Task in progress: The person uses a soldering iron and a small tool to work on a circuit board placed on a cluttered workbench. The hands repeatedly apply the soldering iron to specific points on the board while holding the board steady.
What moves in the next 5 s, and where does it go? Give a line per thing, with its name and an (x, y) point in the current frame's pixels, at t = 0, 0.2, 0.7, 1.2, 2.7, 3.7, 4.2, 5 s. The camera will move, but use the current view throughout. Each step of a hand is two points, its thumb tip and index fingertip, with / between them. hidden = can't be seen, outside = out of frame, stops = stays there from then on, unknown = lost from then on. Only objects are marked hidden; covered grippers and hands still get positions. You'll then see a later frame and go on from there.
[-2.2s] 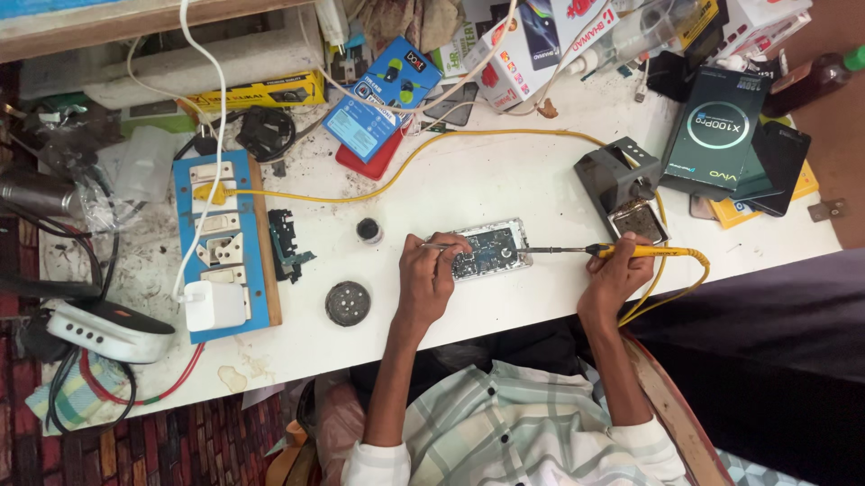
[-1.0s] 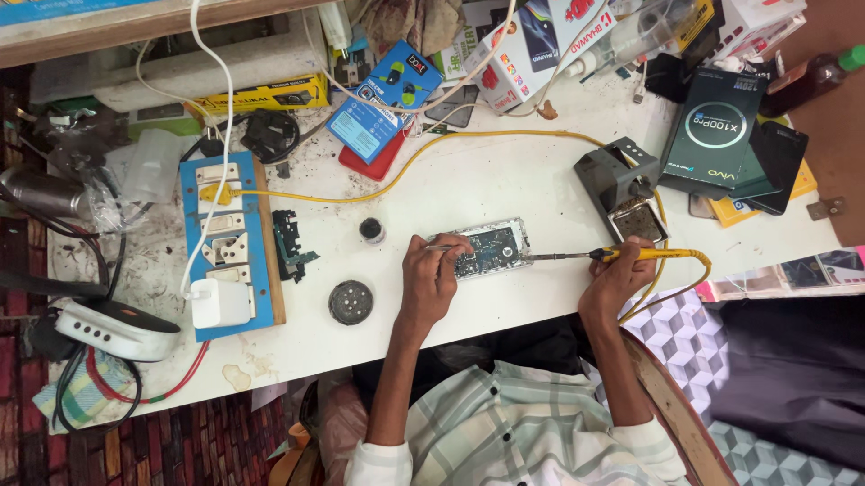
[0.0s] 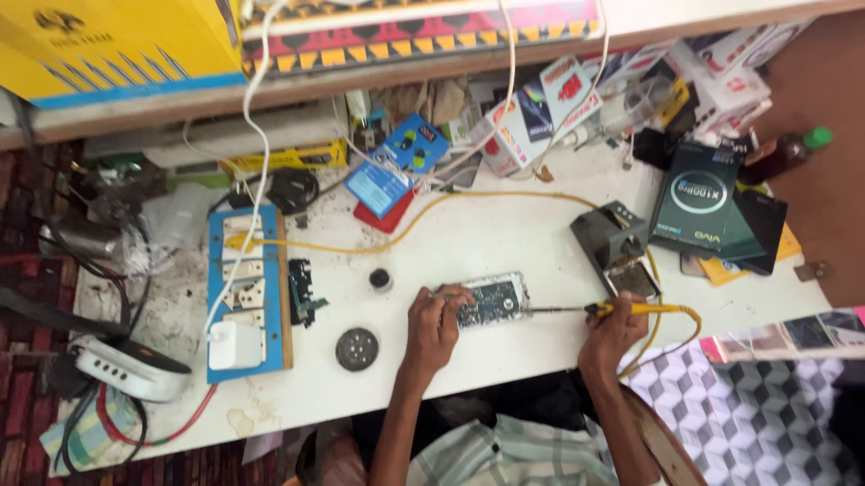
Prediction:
right hand: (625, 295)/(619, 298) (619, 291)/(612, 297) (607, 290)/(599, 297) (612, 290)/(604, 295) (619, 292)/(609, 298) (611, 284)/(603, 291) (616, 285)/(606, 291) (619, 288)/(610, 295)

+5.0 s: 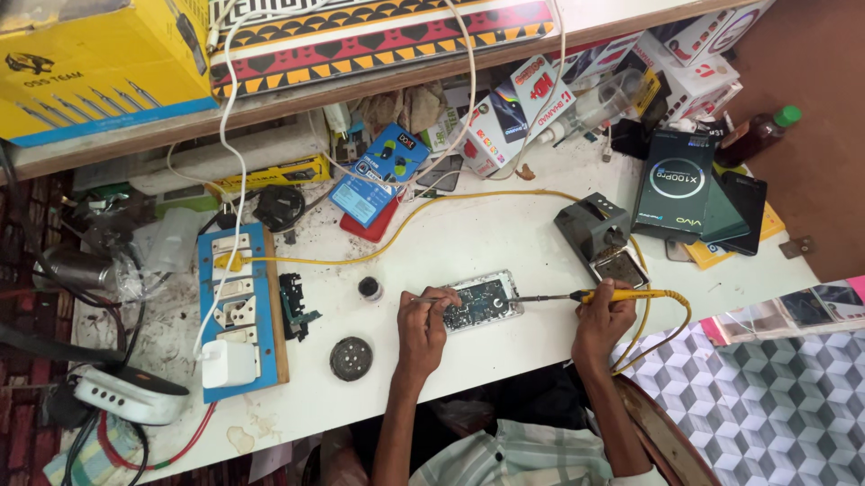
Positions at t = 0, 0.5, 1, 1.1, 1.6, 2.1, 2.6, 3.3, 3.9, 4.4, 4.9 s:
thin metal tweezers: (430, 300) (428, 296) (424, 300) (423, 298) (426, 302) (427, 296) (422, 293) (422, 295) (426, 293) (421, 292) (409, 293)
left hand: (443, 296)/(453, 308) (442, 294)/(448, 307) (440, 298)/(447, 306) (440, 297)/(446, 308) (447, 298)/(446, 319) (438, 297)/(448, 299) (437, 294)/(444, 300) (430, 292)/(441, 292) (431, 290)/(442, 293) (433, 295)/(443, 295) (419, 290)/(431, 287)

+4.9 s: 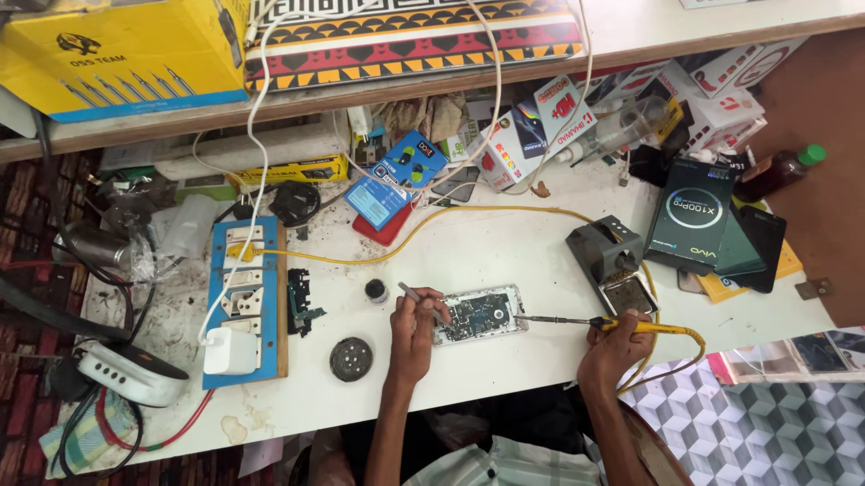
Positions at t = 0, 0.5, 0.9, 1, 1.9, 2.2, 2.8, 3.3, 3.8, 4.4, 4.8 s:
yellow soldering iron: (605, 324) (605, 328) (604, 328) (604, 326) (597, 317) (593, 315) (588, 313) (594, 317) (594, 320) (590, 311) (586, 312)
thin metal tweezers: (419, 300) (423, 294) (435, 291) (435, 290) (443, 298) stops
left hand: (430, 298)/(441, 296) (432, 293)/(442, 291) (442, 292)/(454, 291) (442, 293)/(455, 292) (447, 302)/(452, 305) stops
right hand: (633, 308)/(623, 324) (632, 312)/(623, 324) (631, 312)/(621, 325) (630, 313)/(621, 326) (617, 302)/(608, 311) (614, 301)/(605, 310) (608, 299)/(601, 307) (615, 301)/(607, 308) (615, 307)/(610, 315) (609, 298)/(602, 306) (604, 296)/(597, 304)

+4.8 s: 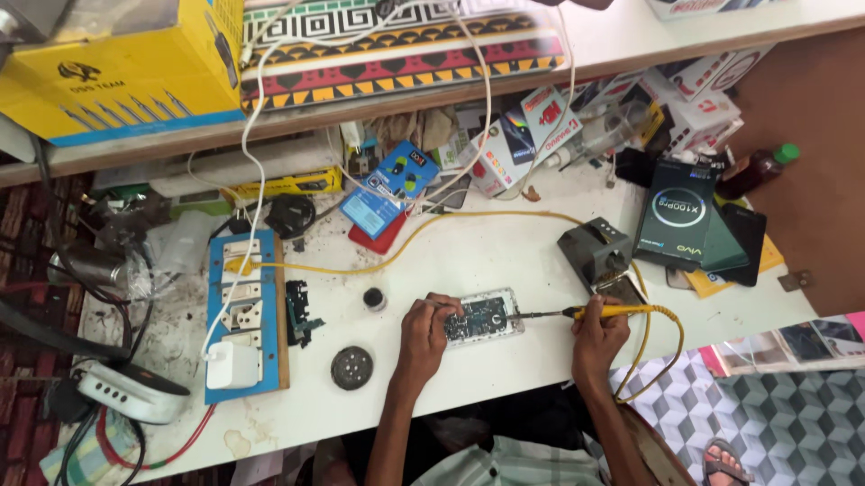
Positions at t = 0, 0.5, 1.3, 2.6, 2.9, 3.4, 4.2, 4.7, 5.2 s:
yellow soldering iron: (580, 312) (586, 319) (585, 316) (587, 315) (594, 326) (583, 322) (579, 325) stops
right hand: (596, 296)/(590, 304) (604, 303)/(599, 310) (602, 299)/(596, 306) (608, 299)/(604, 304) (615, 307)/(609, 316) (602, 305)/(599, 319) (599, 309)/(597, 321) (603, 307)/(599, 317) (596, 304)/(593, 315)

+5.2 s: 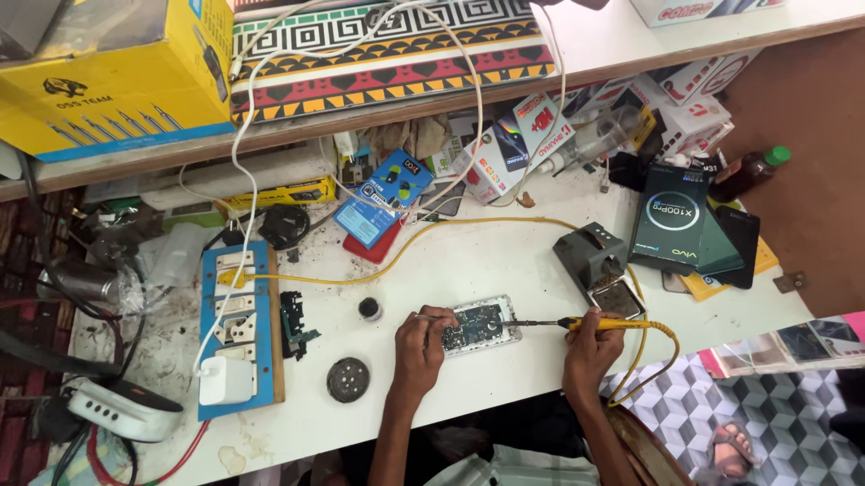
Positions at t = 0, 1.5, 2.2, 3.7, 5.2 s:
right hand: (594, 306)/(591, 317) (602, 308)/(598, 317) (592, 306)/(589, 315) (598, 311)/(594, 319) (610, 315)/(604, 325)

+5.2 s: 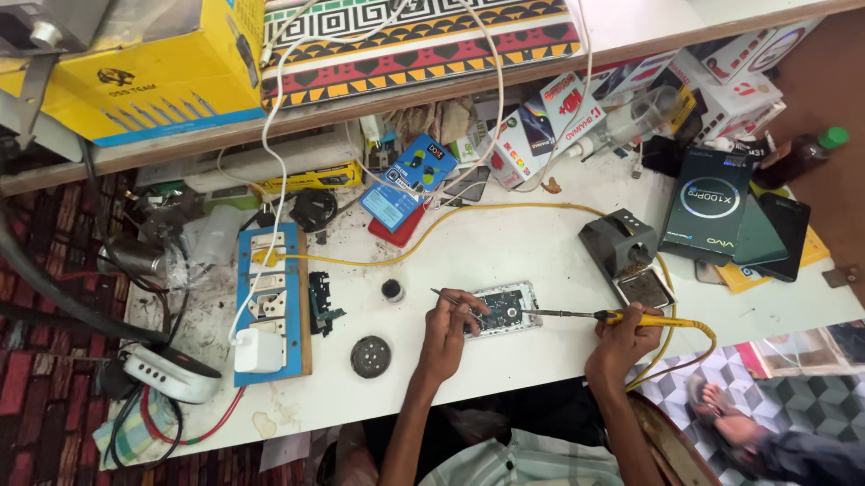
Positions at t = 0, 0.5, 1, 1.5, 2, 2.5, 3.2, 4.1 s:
thin metal tweezers: (450, 300) (431, 282) (433, 275) (445, 293) (434, 297) (441, 301) (443, 313) (441, 312)
left hand: (463, 302)/(471, 304) (444, 273)/(450, 268) (445, 272)/(453, 267) (453, 296)/(461, 293) (449, 295)/(456, 298) (451, 302)/(458, 303) (450, 312)/(459, 313) (454, 311)/(460, 316)
right hand: (636, 302)/(630, 312) (640, 302)/(636, 312) (639, 308)/(635, 314) (635, 306)/(630, 312) (640, 307)/(634, 315) (638, 305)/(633, 313) (619, 301)/(617, 313) (616, 299)/(613, 308)

